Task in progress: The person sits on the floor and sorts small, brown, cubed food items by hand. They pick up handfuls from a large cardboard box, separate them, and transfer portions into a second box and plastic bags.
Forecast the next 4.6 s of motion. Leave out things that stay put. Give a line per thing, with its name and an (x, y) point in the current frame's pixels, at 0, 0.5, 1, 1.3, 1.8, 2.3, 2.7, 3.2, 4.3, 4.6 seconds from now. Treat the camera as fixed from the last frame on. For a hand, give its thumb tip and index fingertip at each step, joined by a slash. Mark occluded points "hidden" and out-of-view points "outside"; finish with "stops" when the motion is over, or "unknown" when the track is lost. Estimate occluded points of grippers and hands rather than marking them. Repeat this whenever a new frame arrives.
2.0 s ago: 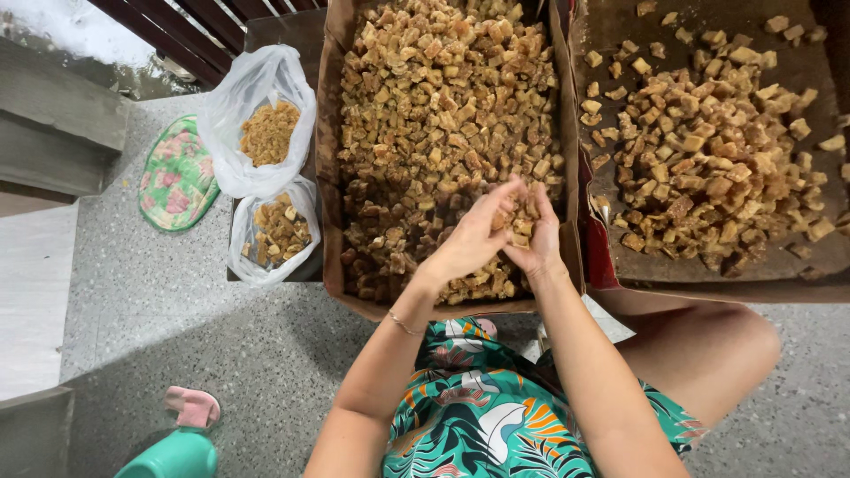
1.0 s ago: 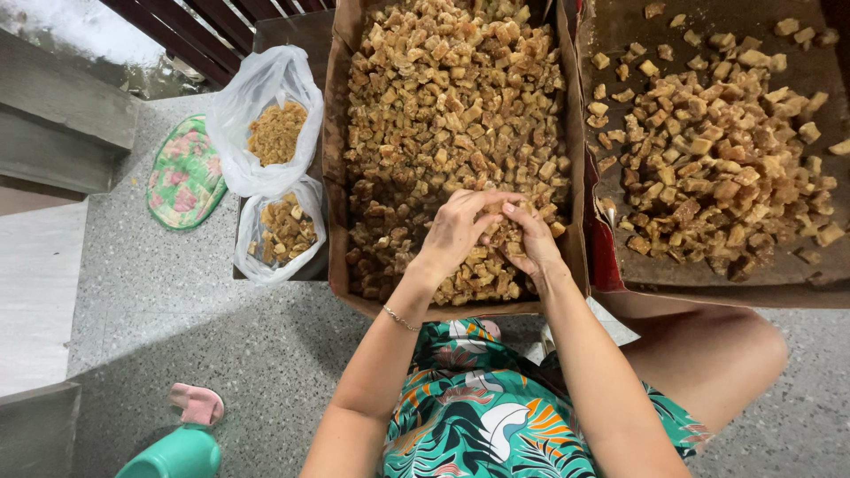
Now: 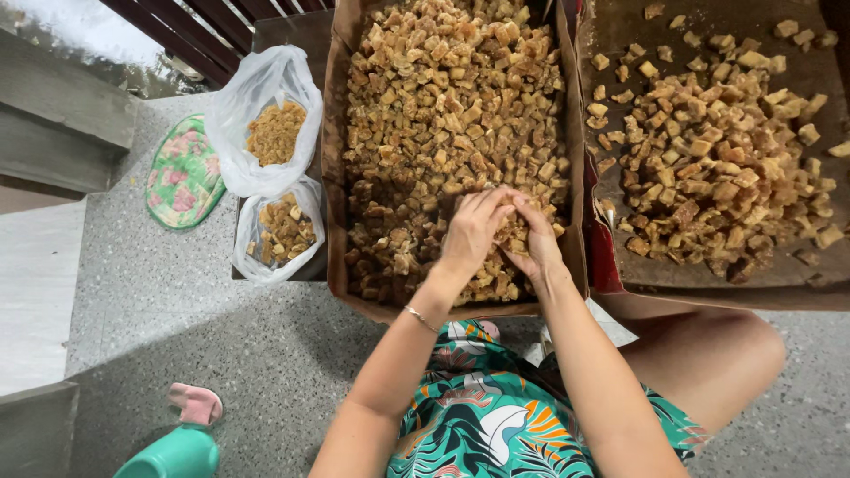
handful of brown food cubes: (514, 230) (516, 221) (522, 228) (520, 218) (684, 131) hidden hidden hidden hidden hidden
handful of brown food cubes: hidden hidden hidden hidden hidden hidden (482, 205) (515, 223) (513, 225) (525, 219)
left hand: (507, 210)/(504, 188) (470, 171)/(485, 174) (515, 202)/(523, 194) (474, 196)/(477, 184) (495, 287)/(483, 221) (464, 255)/(460, 215) (489, 221)/(486, 195) (478, 218)/(495, 175) (476, 219)/(486, 162) (447, 221)/(454, 192)
right hand: (519, 199)/(509, 193) (532, 196)/(520, 186) (535, 192)/(515, 185) (542, 188)/(522, 184) (737, 110)/(714, 117) (605, 144)/(593, 147) (538, 191)/(503, 183) (544, 189)/(499, 182) (559, 188)/(501, 179) (570, 186)/(515, 171)

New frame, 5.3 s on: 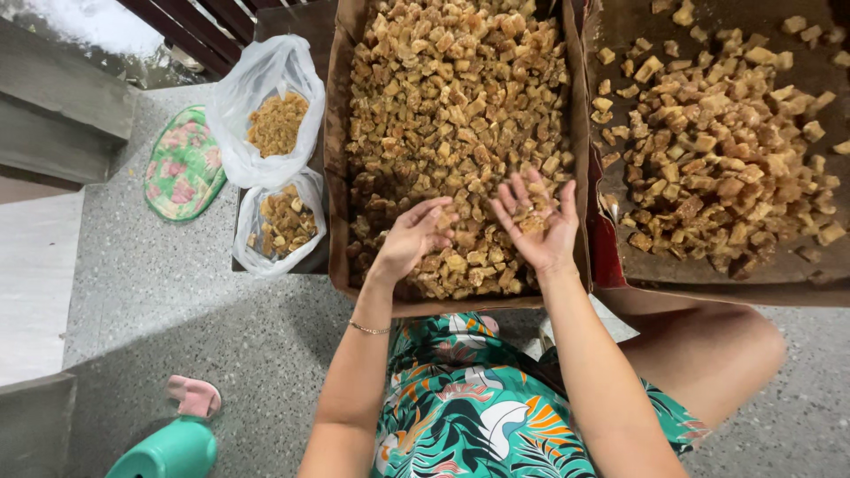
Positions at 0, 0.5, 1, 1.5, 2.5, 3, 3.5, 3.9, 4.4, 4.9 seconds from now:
handful of brown food cubes: (534, 214) (517, 216) (537, 211) (529, 213) (519, 216) (515, 216) (518, 217) (522, 218) (531, 209) (519, 216)
left hand: (438, 210)/(453, 199) (488, 217)/(516, 198) (503, 211)/(493, 171) (449, 214)/(465, 191) (480, 193)/(493, 159) (489, 213)/(520, 157) (486, 188)/(511, 153) (471, 191)/(491, 186) (523, 237)/(528, 227) (490, 208)/(500, 205)
right hand: (575, 182)/(530, 170) (555, 186)/(515, 178) (562, 186)/(548, 174) (575, 184)/(532, 167) (554, 185)/(517, 175) (551, 186)/(510, 178) (548, 185)/(514, 179) (562, 183)/(520, 174) (565, 183)/(528, 176) (539, 189)/(513, 186)

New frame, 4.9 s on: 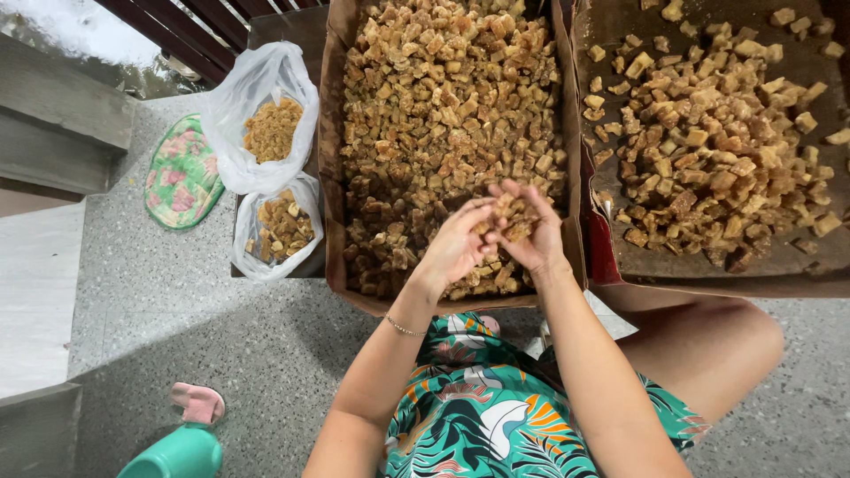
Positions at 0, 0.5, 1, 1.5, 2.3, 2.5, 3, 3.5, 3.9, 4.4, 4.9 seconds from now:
handful of brown food cubes: hidden hidden hidden hidden hidden hidden hidden (531, 206) (612, 178) (551, 185) (515, 212)
left hand: (486, 207)/(496, 204) (500, 200)/(494, 194) (493, 196)/(494, 188) (466, 187)/(471, 175) (472, 200)/(477, 185) (476, 196)/(479, 183) (485, 199)/(480, 186) (516, 207)/(524, 182) (545, 241)/(549, 201) (487, 247)/(491, 207) (488, 199)/(492, 180)
right hand: (535, 188)/(509, 185) (515, 197)/(510, 195) (526, 194)/(512, 187) (542, 189)/(522, 178) (669, 83)/(682, 80) (507, 184)/(504, 166) (496, 203)/(494, 190) (557, 178)/(538, 178) (646, 148)/(620, 153) (580, 165)/(563, 162) (546, 178)/(511, 173)

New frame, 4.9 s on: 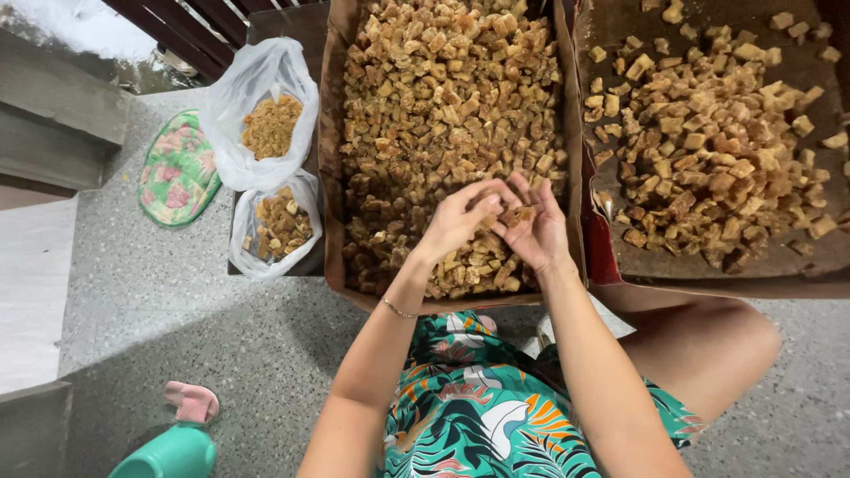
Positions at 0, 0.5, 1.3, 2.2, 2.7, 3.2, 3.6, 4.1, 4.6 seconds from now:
left hand: (492, 200)/(496, 181) (483, 192)/(486, 175) (499, 219)/(519, 194) (469, 255)/(452, 223) (469, 211)/(471, 204) (508, 195)/(523, 176) (505, 198)/(515, 176) (526, 207)/(530, 184) (529, 208)/(525, 195)
right hand: (550, 180)/(514, 174) (549, 182)/(510, 177) (569, 182)/(520, 172) (548, 187)/(539, 171) (551, 185)/(524, 178) (548, 187)/(522, 177) (555, 185)/(527, 172) (547, 183)/(519, 181) (552, 183)/(515, 184)

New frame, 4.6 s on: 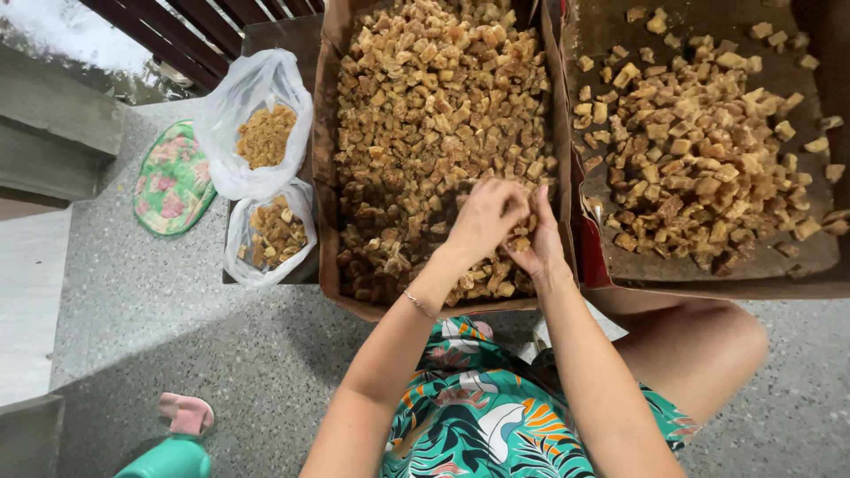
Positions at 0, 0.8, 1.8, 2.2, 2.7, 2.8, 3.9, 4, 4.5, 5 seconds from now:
handful of brown food cubes: (522, 226) (513, 224) (533, 208) (535, 206) (540, 211) (539, 207) (523, 214) stops
left hand: (524, 210)/(519, 198) (503, 186)/(504, 185) (480, 252)/(480, 225) (451, 227)/(458, 214) (480, 257)/(499, 236) (488, 254)/(506, 238) (495, 211)/(502, 201) (506, 214)/(510, 196) (493, 205)/(501, 189) (514, 205)/(523, 181)
right hand: (547, 186)/(510, 187) (526, 193)/(509, 190) (565, 184)/(538, 165) (569, 184)/(542, 165) (574, 185)/(545, 165) (573, 185)/(544, 166) (552, 188)/(519, 174) stops

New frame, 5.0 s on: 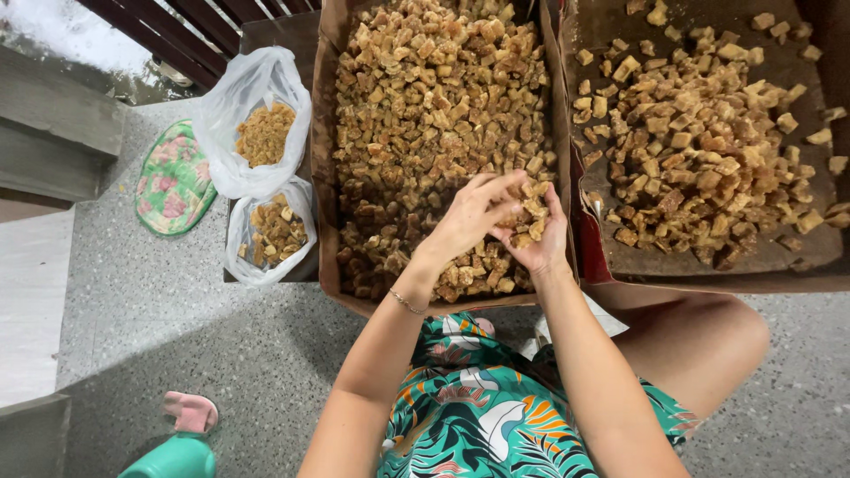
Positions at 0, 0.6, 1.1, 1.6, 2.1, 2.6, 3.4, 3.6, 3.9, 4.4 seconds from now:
handful of brown food cubes: (529, 212) (567, 205) (727, 118) hidden hidden hidden hidden hidden hidden hidden
handful of brown food cubes: hidden hidden hidden (471, 202) (528, 208) (545, 199) (523, 210) (518, 210) (520, 208) (528, 200)
left hand: (515, 201)/(524, 177) (456, 199)/(452, 174) (483, 215)/(475, 197) (476, 210)/(480, 200) (479, 193)/(486, 185) (514, 268)/(516, 235) (465, 182)/(479, 181) (506, 183)/(520, 175) (502, 178)/(514, 164) (504, 244)/(507, 230)
right hand: (551, 184)/(516, 171) (595, 170)/(573, 173) (805, 86)/(769, 100) (546, 175)/(525, 176) (558, 180)/(524, 174) (576, 182)/(549, 174) (531, 189)/(515, 177) (532, 186)/(512, 183) (536, 185)/(511, 178) (548, 181)/(541, 160)

